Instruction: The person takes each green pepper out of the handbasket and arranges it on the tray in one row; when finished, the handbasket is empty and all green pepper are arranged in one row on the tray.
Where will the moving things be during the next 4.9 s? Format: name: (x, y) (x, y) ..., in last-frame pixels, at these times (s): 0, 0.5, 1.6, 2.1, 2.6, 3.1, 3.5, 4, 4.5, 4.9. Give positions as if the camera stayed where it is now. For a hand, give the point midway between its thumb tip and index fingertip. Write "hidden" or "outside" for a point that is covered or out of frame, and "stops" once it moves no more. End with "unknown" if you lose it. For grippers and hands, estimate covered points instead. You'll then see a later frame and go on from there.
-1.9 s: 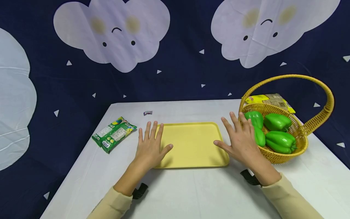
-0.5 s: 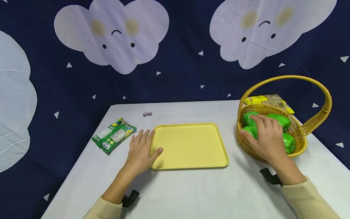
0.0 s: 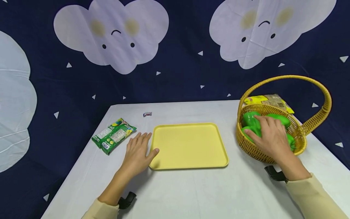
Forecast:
left hand: (155, 141) (153, 145) (151, 153) stops

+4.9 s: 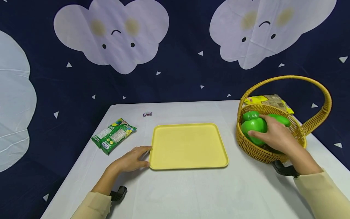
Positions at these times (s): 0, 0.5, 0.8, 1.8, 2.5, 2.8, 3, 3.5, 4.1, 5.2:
green bell pepper: (254, 130) (251, 127) (243, 128) (219, 135) (204, 140) (199, 141) (195, 141) (188, 144) (180, 146) (165, 149)
right hand: (255, 123) (252, 121) (244, 124) (222, 134) (208, 139) (203, 141) (199, 141) (192, 143) (185, 145) (169, 148)

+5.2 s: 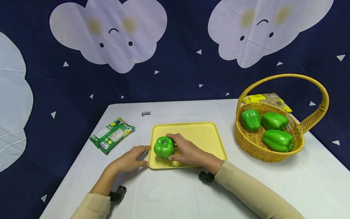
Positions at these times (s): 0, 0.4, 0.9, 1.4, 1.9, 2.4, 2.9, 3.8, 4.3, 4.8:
green bell pepper: (164, 148) (160, 148) (157, 148) stops
right hand: (168, 147) (164, 147) (161, 147) (160, 147) (172, 138) (203, 121) (231, 112) (252, 104) (248, 103) (246, 107)

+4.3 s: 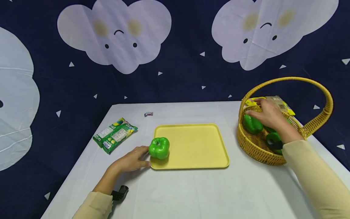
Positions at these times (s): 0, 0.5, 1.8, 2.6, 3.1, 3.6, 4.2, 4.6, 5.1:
green bell pepper: (253, 123) (253, 122) (253, 127) (252, 128) (252, 124) (257, 116) (258, 114) (253, 117) (235, 126)
right hand: (251, 106) (249, 110) (249, 117) (248, 120) (250, 121) (257, 110) (258, 108) (252, 113) (236, 125)

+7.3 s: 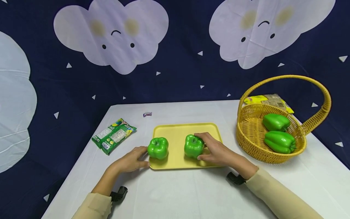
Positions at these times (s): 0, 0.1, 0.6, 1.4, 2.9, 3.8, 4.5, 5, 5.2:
green bell pepper: (194, 146) (192, 146) (185, 147) (180, 148) stops
right hand: (197, 146) (195, 147) (187, 147) (183, 148) (211, 126) (253, 115) (269, 123) (273, 133) (274, 135)

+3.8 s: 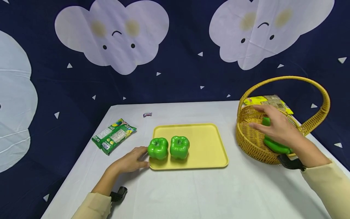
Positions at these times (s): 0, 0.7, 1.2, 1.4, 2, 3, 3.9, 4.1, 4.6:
green bell pepper: (278, 144) (278, 144) (278, 144) (278, 144) (278, 142) (272, 138) (263, 126) (259, 125) (244, 127)
right hand: (253, 116) (268, 124) (273, 133) (274, 136) (276, 140) (270, 135) (264, 124) (261, 123) (246, 125)

